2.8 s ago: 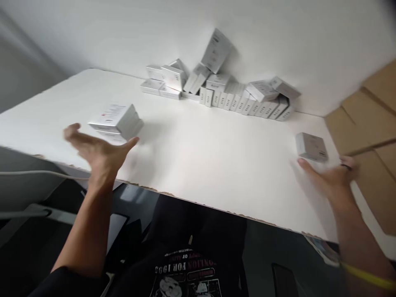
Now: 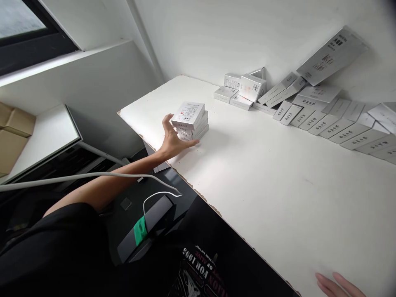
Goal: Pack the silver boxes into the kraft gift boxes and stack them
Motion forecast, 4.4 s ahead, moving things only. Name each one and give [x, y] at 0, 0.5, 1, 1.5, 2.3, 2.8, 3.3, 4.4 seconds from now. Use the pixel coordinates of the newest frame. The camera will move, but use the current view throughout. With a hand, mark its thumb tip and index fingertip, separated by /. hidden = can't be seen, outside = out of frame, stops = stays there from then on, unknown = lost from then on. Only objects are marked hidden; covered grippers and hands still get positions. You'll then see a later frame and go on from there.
stack of silver boxes: [191, 122] [189, 111] [188, 107] stops
bunch of four silver boxes: [337, 125] [337, 125] [337, 125] [343, 120] [348, 120] [349, 117] [343, 116] [370, 122]
left hand: [196, 144]/[177, 117] [196, 131]/[176, 114] [141, 168]/[132, 172] [201, 221]/[201, 219] [207, 218]/[202, 213] [211, 220]/[206, 216] [214, 225]/[210, 222] [218, 234]/[215, 231]

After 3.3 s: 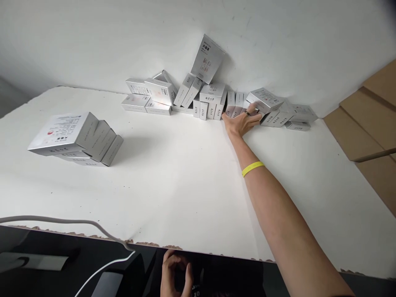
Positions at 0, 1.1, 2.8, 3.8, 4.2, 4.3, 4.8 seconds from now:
bunch of four silver boxes: [236, 106] [250, 110] [274, 174] [274, 186] [269, 186] [274, 187] [279, 186]
left hand: [186, 264]/[181, 262] [195, 267]/[191, 265] [202, 264]/[198, 258] [208, 263]/[199, 251] [209, 264]/[200, 252] stops
right hand: [224, 116]/[251, 106] [256, 103]/[266, 100] [271, 185]/[254, 145] [277, 216]/[252, 156] [280, 209]/[253, 171] [284, 212]/[256, 166] [299, 238]/[296, 147]

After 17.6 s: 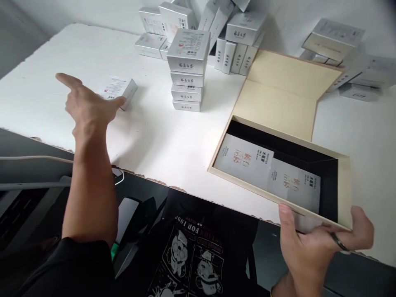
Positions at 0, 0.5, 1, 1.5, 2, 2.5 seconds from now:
kraft gift box: [282, 157] [278, 156] [275, 155] [293, 150] [282, 143] [284, 156]
silver box: [244, 160] [244, 160] [244, 160] [264, 164] [258, 168] [271, 186]
silver box: hidden [159, 135] [213, 149] [317, 177] [294, 180] [300, 195]

